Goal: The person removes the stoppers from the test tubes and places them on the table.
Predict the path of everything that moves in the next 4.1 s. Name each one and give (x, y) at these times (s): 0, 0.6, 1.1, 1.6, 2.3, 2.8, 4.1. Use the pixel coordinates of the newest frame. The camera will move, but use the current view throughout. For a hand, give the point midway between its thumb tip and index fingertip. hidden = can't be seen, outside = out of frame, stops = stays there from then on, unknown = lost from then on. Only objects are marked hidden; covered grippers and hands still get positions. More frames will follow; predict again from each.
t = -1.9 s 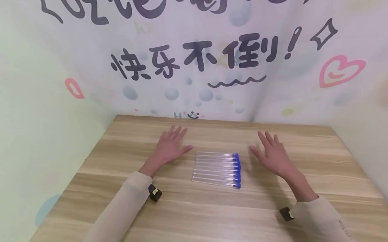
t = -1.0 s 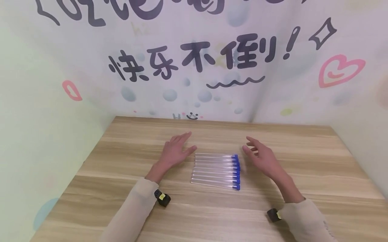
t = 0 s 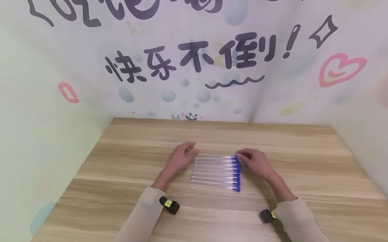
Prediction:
clear test tube: (215, 157) (215, 157) (214, 155) (215, 154) (214, 143) (216, 140) (213, 142)
blue stopper: (236, 158) (236, 158) (234, 156) (234, 156) (235, 145) (236, 140) (232, 144)
left hand: (196, 146) (194, 154) (196, 154) (196, 150) (195, 139) stops
right hand: (237, 154) (236, 156) (236, 154) (235, 154) (233, 146) (233, 140) (231, 145)

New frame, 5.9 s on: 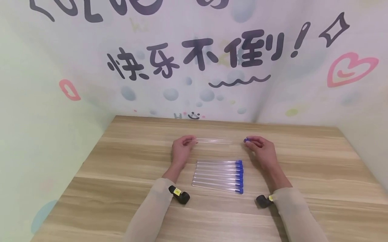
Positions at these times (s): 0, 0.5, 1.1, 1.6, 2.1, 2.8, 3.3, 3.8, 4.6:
left hand: (195, 139) (198, 139) (199, 140) (200, 140) (200, 139) (194, 141) (196, 148) (199, 156) (199, 157)
right hand: (246, 140) (242, 143) (242, 142) (242, 142) (244, 139) (252, 142) (248, 153) (241, 159) (241, 159)

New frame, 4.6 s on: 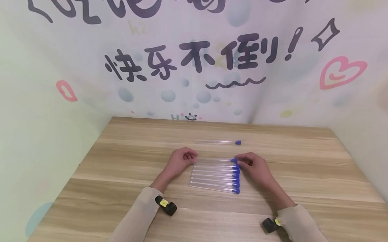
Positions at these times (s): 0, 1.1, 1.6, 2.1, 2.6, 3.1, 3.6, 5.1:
clear test tube: (215, 160) (215, 159) (215, 155) stops
blue stopper: (235, 160) (235, 160) (235, 155) (236, 151) (238, 151) (239, 151) (239, 151) (237, 154)
left hand: (196, 158) (197, 158) (198, 153) (199, 147) (200, 150) (201, 152) (201, 152) (198, 151)
right hand: (237, 160) (236, 160) (236, 156) (235, 151) (235, 151) (236, 151) (236, 152) (235, 155)

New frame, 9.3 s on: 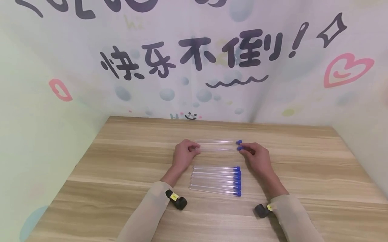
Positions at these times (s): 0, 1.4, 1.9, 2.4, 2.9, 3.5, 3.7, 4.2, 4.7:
left hand: (199, 148) (200, 148) (200, 148) (198, 147) (197, 151) (199, 161) (199, 164) stops
right hand: (241, 147) (244, 144) (245, 143) (247, 144) (246, 148) (238, 159) (237, 162) stops

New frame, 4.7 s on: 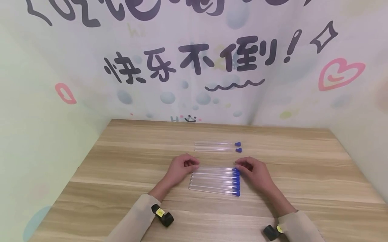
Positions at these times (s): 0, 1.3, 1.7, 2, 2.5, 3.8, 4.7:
clear test tube: (215, 169) (215, 164) (215, 162) (216, 162) (216, 157) stops
blue stopper: (236, 169) (235, 164) (235, 162) (235, 161) (236, 158) stops
left hand: (198, 165) (197, 160) (197, 160) (198, 161) (197, 157) (198, 155) (196, 153)
right hand: (236, 164) (235, 163) (235, 162) (235, 161) (234, 158) stops

